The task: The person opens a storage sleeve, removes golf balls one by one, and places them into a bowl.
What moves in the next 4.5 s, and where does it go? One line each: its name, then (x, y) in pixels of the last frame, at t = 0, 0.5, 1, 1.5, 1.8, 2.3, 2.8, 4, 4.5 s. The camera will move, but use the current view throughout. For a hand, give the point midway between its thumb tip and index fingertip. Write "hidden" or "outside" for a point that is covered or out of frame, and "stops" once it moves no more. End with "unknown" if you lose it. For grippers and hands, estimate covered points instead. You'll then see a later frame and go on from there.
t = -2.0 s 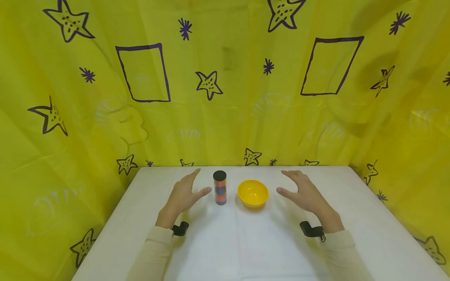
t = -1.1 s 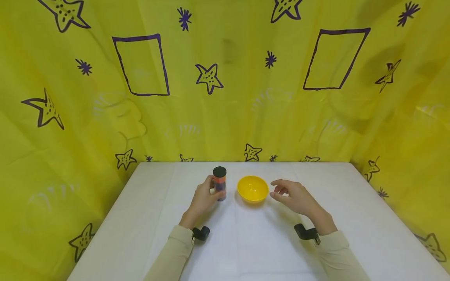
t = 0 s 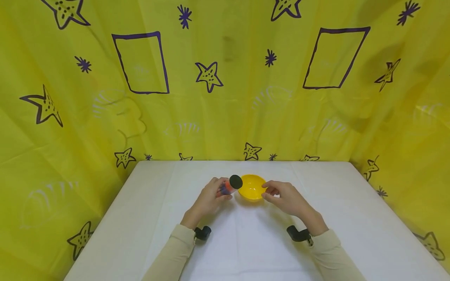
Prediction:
clear plastic tube: (228, 187) (233, 190) (236, 193) (236, 197) (235, 199) (233, 198) (233, 198) (226, 191) (226, 191)
black round lid: (236, 182) (243, 188) (249, 191) (250, 195) (250, 196) (249, 196) (252, 198) (245, 215) (241, 219)
orange golf ball: (231, 185) (237, 189) (242, 192) (242, 197) (242, 198) (240, 197) (240, 198) (234, 191) (233, 190)
blue golf ball: (224, 189) (228, 191) (230, 195) (232, 198) (231, 200) (229, 198) (228, 199) (222, 192) (221, 191)
orange golf ball: hidden hidden hidden hidden hidden (222, 198) (221, 198) (214, 192) (213, 192)
left hand: (234, 189) (237, 192) (239, 198) (240, 201) (240, 203) (239, 203) (238, 203) (231, 195) (231, 194)
right hand: (266, 193) (257, 193) (253, 194) (252, 198) (252, 201) (251, 200) (255, 202) (250, 216) (250, 218)

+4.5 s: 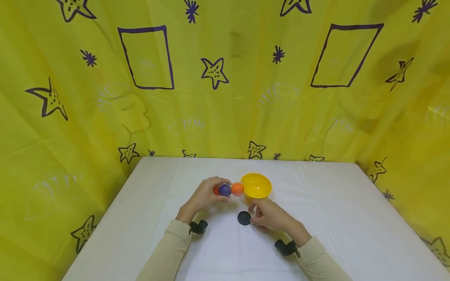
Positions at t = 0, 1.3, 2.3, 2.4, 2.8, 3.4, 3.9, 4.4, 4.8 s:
orange golf ball: (237, 189) (243, 192) (245, 193) (246, 193) (249, 193) (254, 194) (257, 191) (267, 184) (268, 185)
blue golf ball: (224, 190) (229, 191) (230, 191) (231, 191) (235, 191) (238, 192) (238, 191) (236, 190) (231, 189)
right hand: (253, 218) (254, 197) (254, 197) (255, 197) (255, 197) (257, 197) (260, 194) (270, 184) (272, 185)

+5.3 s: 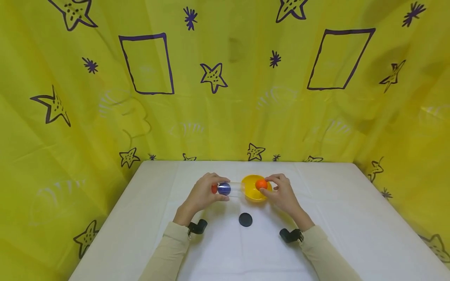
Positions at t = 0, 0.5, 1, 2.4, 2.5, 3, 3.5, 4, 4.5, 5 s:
orange golf ball: (262, 185) (255, 193) stops
blue golf ball: (224, 188) (224, 189) (224, 189) (226, 190) (226, 191) (228, 192) (236, 193) (248, 196) stops
orange golf ball: (214, 188) (215, 188) (215, 188) (216, 189) (216, 189) (218, 190) (223, 191) (235, 193) stops
right hand: (266, 186) (266, 184) (267, 183) (254, 200) stops

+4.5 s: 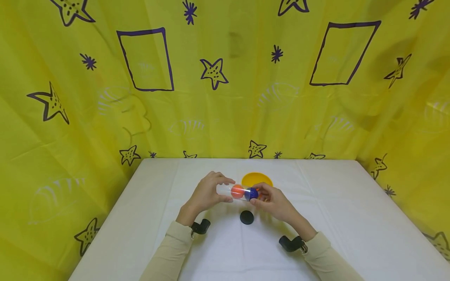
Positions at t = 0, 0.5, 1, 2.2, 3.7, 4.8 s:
blue golf ball: (251, 194) (253, 193) (257, 190) (267, 182) (256, 179) (251, 184)
right hand: (254, 197) (255, 196) (261, 192) (270, 182) (259, 179) (255, 185)

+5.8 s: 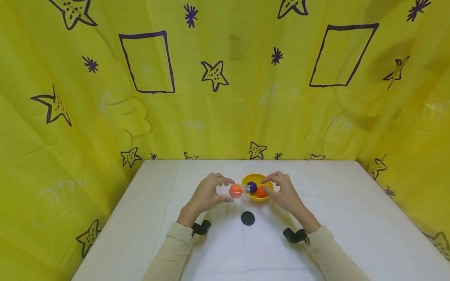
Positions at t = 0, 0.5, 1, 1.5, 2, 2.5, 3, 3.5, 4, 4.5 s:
orange golf ball: (236, 190) (235, 190) (235, 191) (236, 192) (242, 193) (250, 193) (253, 194) (254, 192) (256, 190) (261, 187)
right hand: (265, 186) (257, 195) (254, 197) (253, 198) (253, 197) (254, 196) (255, 197) (256, 196) (259, 194) (263, 190)

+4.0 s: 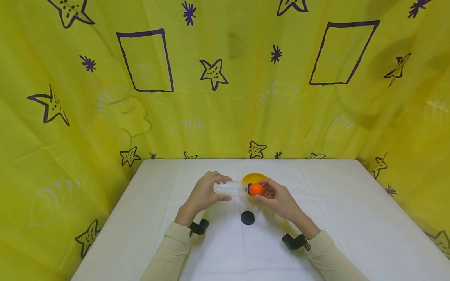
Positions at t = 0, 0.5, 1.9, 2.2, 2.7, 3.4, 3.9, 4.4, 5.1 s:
orange golf ball: (256, 190) (261, 186) (266, 174) (261, 174) (256, 177) (256, 178) (253, 183) stops
right hand: (259, 193) (263, 189) (269, 176) (264, 175) (259, 177) (260, 178) (264, 178) (271, 180) (278, 179)

